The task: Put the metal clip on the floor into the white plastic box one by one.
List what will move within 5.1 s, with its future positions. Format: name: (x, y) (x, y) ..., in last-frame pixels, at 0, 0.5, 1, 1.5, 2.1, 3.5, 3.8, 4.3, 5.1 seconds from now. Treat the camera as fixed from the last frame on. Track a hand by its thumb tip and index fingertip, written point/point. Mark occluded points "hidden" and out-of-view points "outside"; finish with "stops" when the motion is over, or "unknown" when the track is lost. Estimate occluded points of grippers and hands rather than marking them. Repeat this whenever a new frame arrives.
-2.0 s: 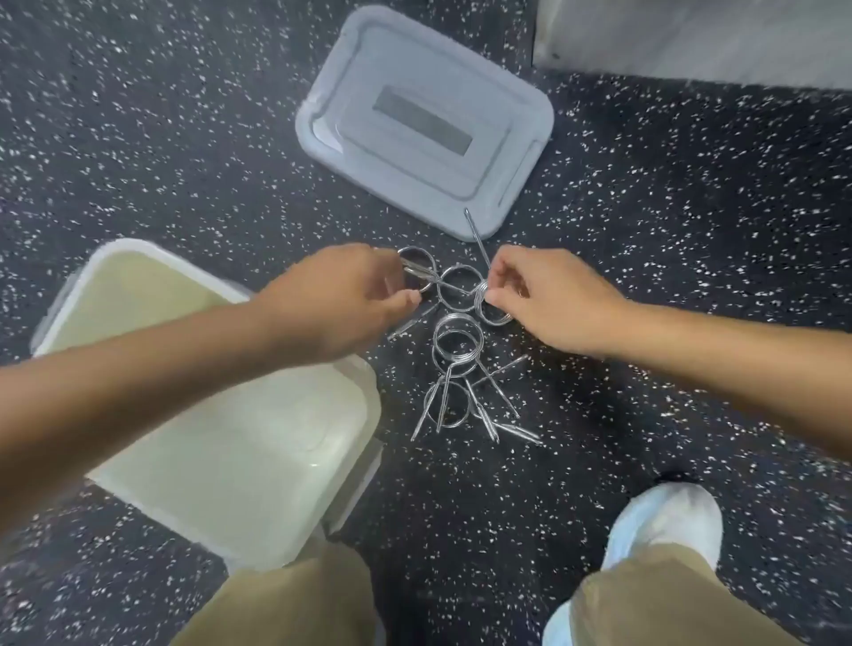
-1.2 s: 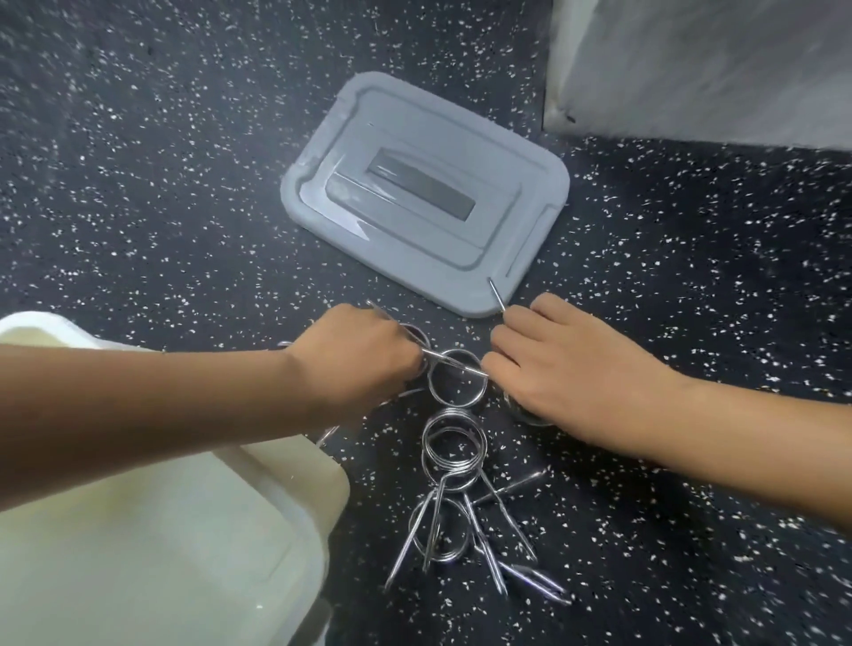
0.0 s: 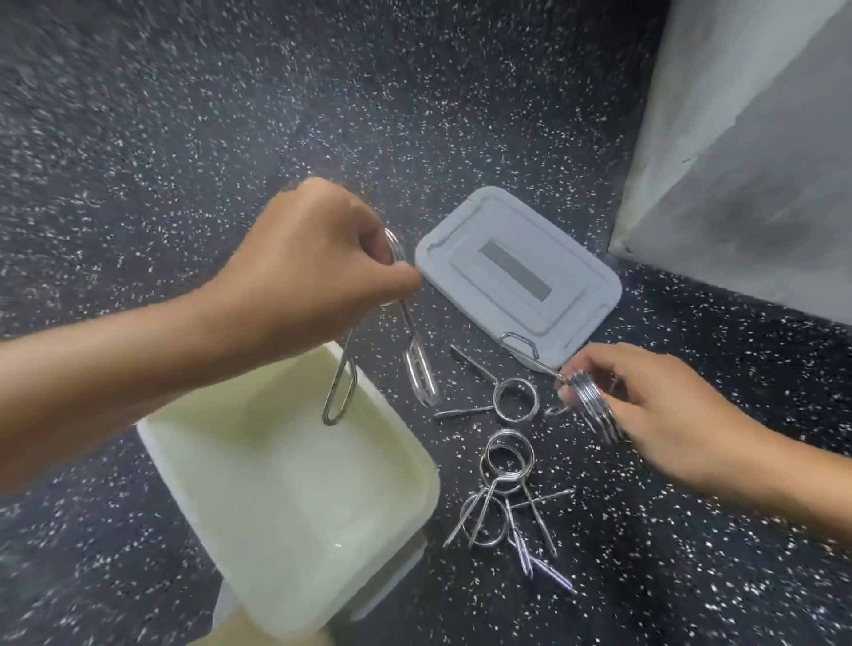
metal spring clip: (383, 286) (291, 449) (328, 487) stops
metal spring clip: (591, 405) (537, 427) (483, 409) (401, 392) (219, 388) hidden (278, 412) stops
left hand: (407, 271)/(373, 296) (304, 418)/(284, 442) (328, 468)/(316, 473) (296, 430)/(306, 466) (123, 385)/(160, 434) (218, 376)/(251, 419) (335, 377)/(353, 429) (484, 380)/(473, 391) (491, 380)/(496, 382)
right hand: (568, 392)/(560, 396) (511, 420)/(502, 419) (466, 396)/(464, 405) (408, 361)/(405, 369) (212, 408)/(227, 390) (285, 376)/(287, 386) (456, 326)/(435, 330) (549, 507)/(540, 493) (551, 509)/(536, 496)

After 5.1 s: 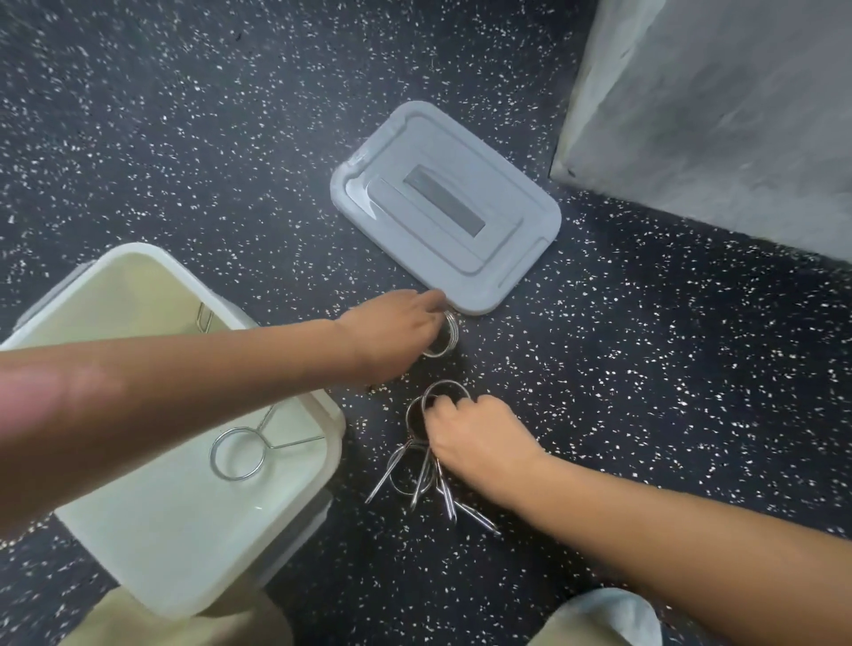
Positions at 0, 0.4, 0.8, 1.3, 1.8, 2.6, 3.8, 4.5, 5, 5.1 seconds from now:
metal spring clip: (438, 333) (382, 229) (246, 219) (158, 358) (159, 398) (150, 390) hidden (148, 384) stops
metal spring clip: (446, 404) (443, 380) (409, 358) (362, 310) (282, 276) (113, 387) (227, 452) (230, 440) stops
left hand: (413, 327)/(422, 329) (319, 235)/(353, 224) (171, 239)/(221, 234) (128, 408)/(152, 391) (133, 444)/(154, 412) (141, 383)/(135, 378) (25, 405)/(69, 381) (158, 388)/(167, 386) (375, 435)/(388, 445) (399, 452)/(405, 463)
right hand: (479, 456)/(463, 445) (475, 412)/(458, 411) (480, 404)/(444, 403) (450, 360)/(410, 357) (345, 315)/(333, 320) (184, 370)/(201, 405) (279, 421)/(279, 435) (315, 403)/(310, 401) (435, 418)/(447, 413) (427, 430)/(433, 425)

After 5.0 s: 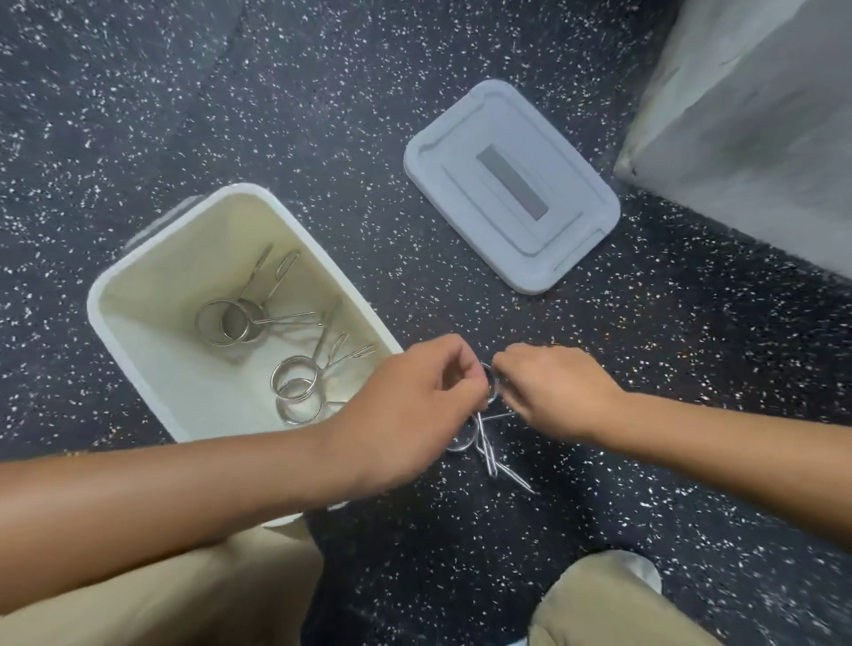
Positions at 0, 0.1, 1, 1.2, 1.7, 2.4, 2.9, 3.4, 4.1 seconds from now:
metal spring clip: (485, 384) (488, 382) (524, 363) (555, 369) (590, 387) (619, 318) (526, 292) (411, 283) (279, 351)
metal spring clip: (462, 432) (462, 432) (455, 426) (450, 426) (463, 430) (521, 309) (358, 288) (261, 343) (250, 331)
left hand: (486, 381)/(487, 393) (497, 399)/(495, 411) (480, 447)/(460, 437) (479, 439)/(451, 440) (485, 420)/(466, 438) (547, 306)/(536, 343) (380, 288)/(362, 330) (274, 330)/(270, 350) (251, 319)/(263, 338)
right hand: (497, 381)/(504, 379) (483, 393)/(486, 389) (523, 384)/(526, 376) (558, 393)/(569, 391) (600, 416)/(616, 415) (625, 350)/(641, 345) (530, 332)/(544, 321) (416, 320)/(426, 307) (323, 353)/(315, 366)

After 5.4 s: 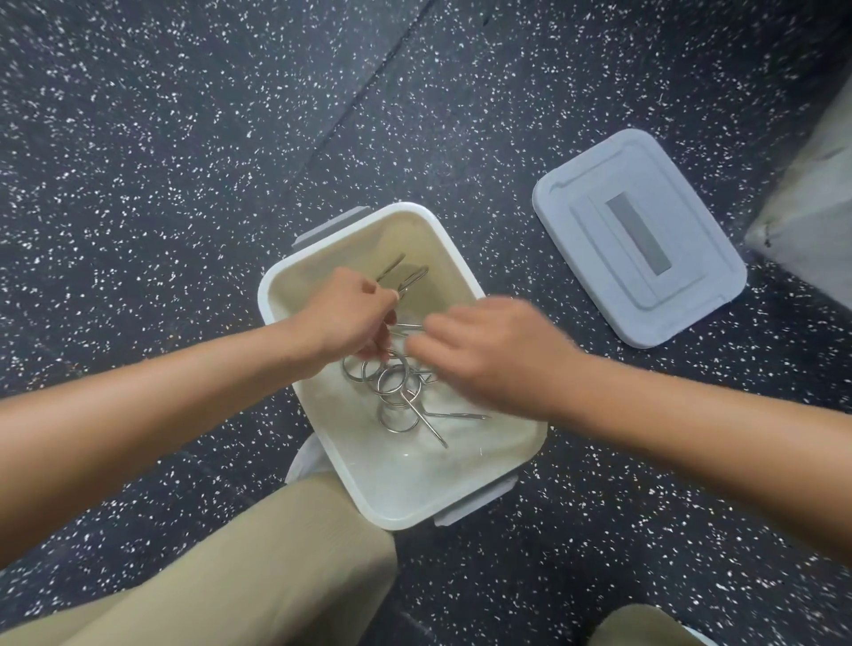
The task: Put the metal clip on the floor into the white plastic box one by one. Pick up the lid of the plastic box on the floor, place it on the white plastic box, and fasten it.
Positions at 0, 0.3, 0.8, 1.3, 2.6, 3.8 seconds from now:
gray plastic box lid: (639, 236) (639, 236) (638, 236) (638, 251) (406, 356) (403, 362)
left hand: (389, 301)/(391, 324) (399, 388)/(411, 355) (378, 398)/(395, 371) (432, 416)/(409, 367) (318, 204)/(297, 213) (361, 244)/(334, 237)
right hand: (440, 337)/(429, 343) (601, 235)/(596, 225) (649, 242)/(677, 229) (646, 253)/(675, 245) (403, 394)/(445, 356) (466, 460)/(461, 495)

